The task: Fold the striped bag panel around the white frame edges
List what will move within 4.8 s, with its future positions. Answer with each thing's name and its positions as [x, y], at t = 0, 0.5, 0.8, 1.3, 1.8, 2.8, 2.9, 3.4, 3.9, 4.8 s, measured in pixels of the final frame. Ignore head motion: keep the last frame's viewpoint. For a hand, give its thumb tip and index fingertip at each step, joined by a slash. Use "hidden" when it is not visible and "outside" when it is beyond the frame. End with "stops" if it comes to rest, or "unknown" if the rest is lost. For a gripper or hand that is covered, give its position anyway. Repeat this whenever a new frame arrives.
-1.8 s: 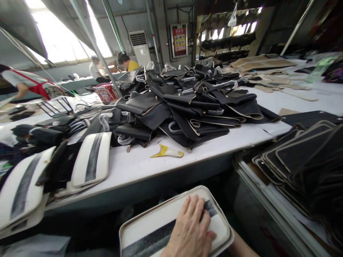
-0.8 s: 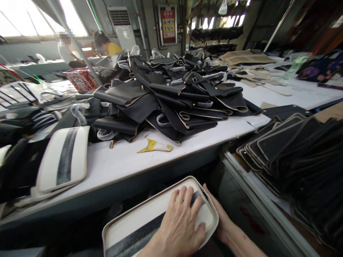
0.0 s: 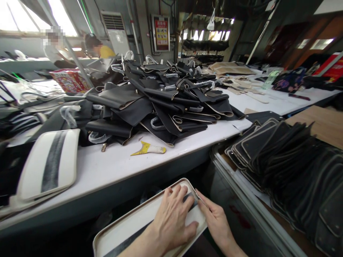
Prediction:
white bag panel with dark stripe: [150, 227] [149, 228] [151, 230] [150, 231] [156, 227] [157, 221] [157, 222] [154, 226] [156, 228] [140, 241]
left hand: [198, 226]/[195, 206] [197, 225]/[194, 200] [198, 225]/[198, 196] [197, 226]/[196, 202] [139, 207]/[142, 199] [168, 192]/[175, 187] [169, 193]/[175, 186] [169, 203]/[174, 189] [135, 212]/[144, 199] [104, 234]/[112, 223]
right hand: [198, 200]/[194, 190] [198, 206]/[192, 193] [198, 213]/[193, 198] [192, 196]/[200, 197] [192, 199]/[195, 191] [171, 171]/[172, 180] [170, 176]/[173, 182] [169, 180]/[170, 187] [147, 188]/[152, 192] [128, 207]/[143, 210]

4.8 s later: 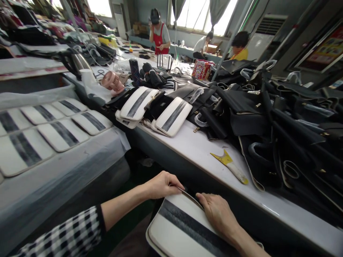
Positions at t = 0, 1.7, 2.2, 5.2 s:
white bag panel with dark stripe: [196, 231] [188, 226] [209, 238] [211, 243]
left hand: [182, 193]/[186, 191] [181, 178]/[179, 182] [185, 199]/[185, 194] outside
right hand: [198, 193]/[200, 207] [180, 190]/[174, 186] [216, 214]/[207, 202] unknown

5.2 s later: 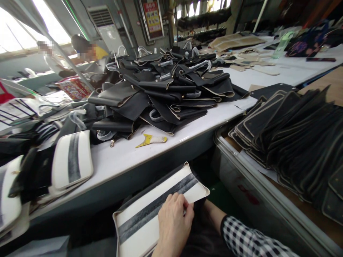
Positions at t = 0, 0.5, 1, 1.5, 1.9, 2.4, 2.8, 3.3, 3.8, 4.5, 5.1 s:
left hand: [187, 204]/[187, 211] [186, 204]/[186, 211] [177, 224]/[180, 215] [170, 220]/[173, 225] [162, 233]/[165, 236] [150, 244]/[154, 249] outside outside outside/[132, 253] outside [132, 253]/[122, 233]

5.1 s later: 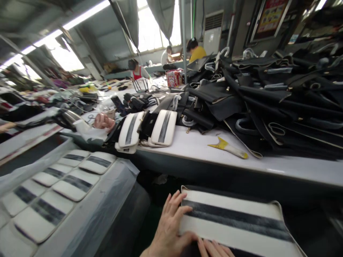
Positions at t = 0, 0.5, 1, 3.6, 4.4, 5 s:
white bag panel with dark stripe: [236, 220] [205, 198] [231, 213] [243, 219] [246, 220] [247, 218]
yellow scraper with taped handle: [227, 147] [227, 147] [227, 147] hidden outside outside
left hand: [192, 232]/[191, 209] [198, 210]/[204, 201] [216, 218]/[228, 203] outside [305, 256]/outside [298, 246]/outside

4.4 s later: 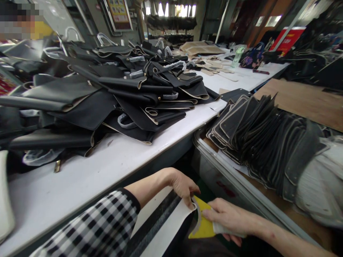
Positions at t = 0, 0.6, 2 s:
yellow scraper with taped handle: [212, 224] [200, 226] [195, 227]
left hand: [188, 212]/[201, 195] [185, 206]/[199, 198] [185, 210]/[192, 207]
right hand: [203, 212]/[211, 227] [194, 211]/[201, 231] [190, 208]/[195, 234]

